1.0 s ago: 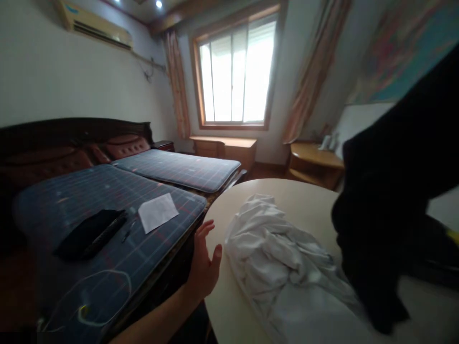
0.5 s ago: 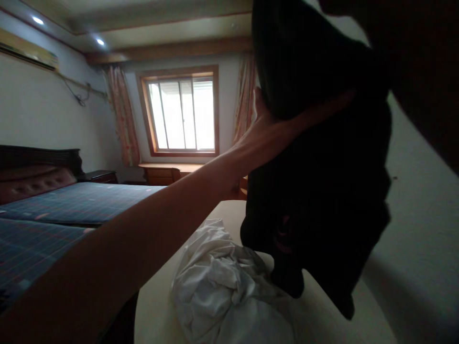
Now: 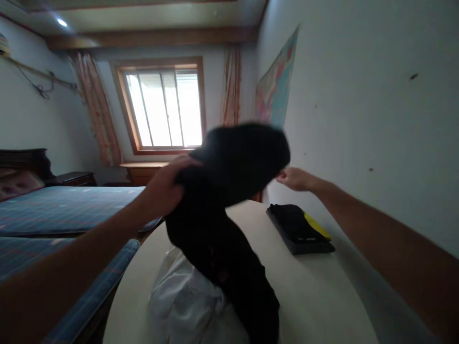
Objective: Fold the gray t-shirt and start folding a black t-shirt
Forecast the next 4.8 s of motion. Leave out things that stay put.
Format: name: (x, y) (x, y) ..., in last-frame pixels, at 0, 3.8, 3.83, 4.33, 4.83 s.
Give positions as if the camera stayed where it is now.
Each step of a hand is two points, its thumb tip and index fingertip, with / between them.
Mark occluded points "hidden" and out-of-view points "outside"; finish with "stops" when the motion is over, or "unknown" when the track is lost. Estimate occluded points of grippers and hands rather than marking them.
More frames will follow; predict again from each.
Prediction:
black t-shirt with small print: (222, 210) (251, 302) stops
black t-shirt with yellow and white print: (300, 225) (203, 238) (210, 245) (204, 254) (201, 246)
left hand: (187, 187)/(204, 174) (224, 221)/(228, 221) (224, 221)/(228, 221) (245, 239)/(244, 240) (246, 259)/(245, 256)
right hand: (282, 189)/(281, 189) (284, 223)/(289, 220) (284, 226)/(290, 222) (295, 220)/(293, 224) (283, 227)/(280, 221)

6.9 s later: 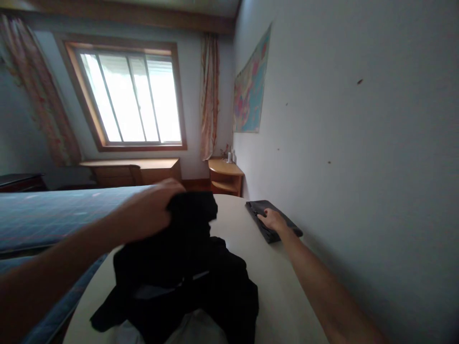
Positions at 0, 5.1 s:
gray t-shirt: (273, 220) (179, 240)
black t-shirt with small print: (219, 306) (144, 313)
black t-shirt with yellow and white print: (161, 289) (126, 285)
right hand: (259, 215)/(263, 212) (189, 247)/(186, 230)

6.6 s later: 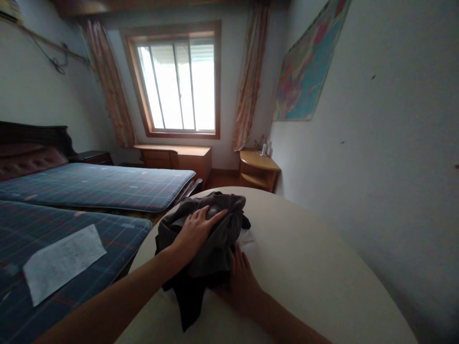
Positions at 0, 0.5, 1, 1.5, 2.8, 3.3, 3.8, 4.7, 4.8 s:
gray t-shirt: (208, 234) (196, 196) (200, 189) stops
black t-shirt with small print: (190, 301) (188, 232) (190, 227) (204, 232) stops
black t-shirt with yellow and white print: (176, 282) (183, 218) (181, 211) (202, 213) stops
white garment: (245, 239) (172, 241) (172, 236) stops
right hand: (213, 287)/(224, 247) (205, 229)/(213, 210) (231, 249)/(228, 226) (269, 248)/(271, 235) (263, 249)/(268, 235) stops

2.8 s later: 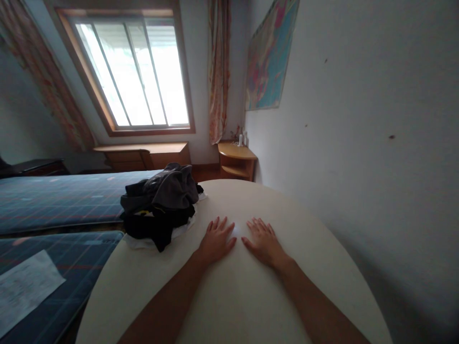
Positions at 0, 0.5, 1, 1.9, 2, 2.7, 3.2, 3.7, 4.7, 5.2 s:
gray t-shirt: (166, 189) (166, 189) (166, 189) (166, 189) (166, 189) (167, 188) (189, 196) (191, 201) (236, 240) (257, 237)

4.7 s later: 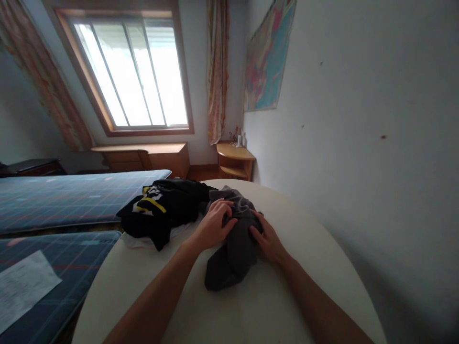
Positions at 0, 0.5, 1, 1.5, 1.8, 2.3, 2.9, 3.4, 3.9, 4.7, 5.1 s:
gray t-shirt: (233, 237) (254, 234) (258, 228) (257, 230) (257, 230) (255, 231) (252, 244) (245, 254) (245, 241) (245, 228) (245, 231)
plain black t-shirt: (192, 195) (192, 195) (192, 194) (179, 184) (167, 192) stops
left hand: (234, 223)/(235, 214) (240, 235)/(245, 218) (208, 204)/(211, 193) (163, 170)/(171, 167) (145, 174)/(144, 181) (176, 184)/(169, 173) (229, 234)/(233, 217) (219, 227)/(215, 218) (202, 202)/(199, 205) (200, 206)/(203, 202) (214, 210)/(212, 209)
right hand: (248, 226)/(249, 210) (275, 218)/(274, 210) (259, 220)/(269, 205) (255, 232)/(262, 215) (254, 232)/(261, 215) (259, 233)/(259, 217) (262, 223)/(258, 211) (274, 223)/(276, 217) (291, 209)/(292, 208) (287, 209)/(300, 194) (275, 230)/(279, 209)

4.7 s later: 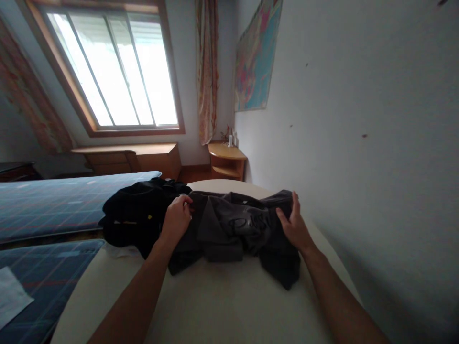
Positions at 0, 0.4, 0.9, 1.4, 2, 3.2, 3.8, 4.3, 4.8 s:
gray t-shirt: (237, 229) (237, 232) (239, 225) (241, 226) (243, 226) (245, 224) (248, 222) stops
left hand: (190, 209)/(193, 204) (205, 212)/(203, 212) (183, 198)/(186, 195) (222, 241)/(226, 237) (195, 206)/(192, 201) unknown
right hand: (278, 208)/(290, 193) (267, 230)/(270, 208) (285, 213)/(284, 211) (271, 227)/(271, 213) (289, 213)/(286, 208) (277, 212)/(279, 214) (244, 269)/(237, 237) (279, 217)/(272, 209) (243, 254)/(241, 244)

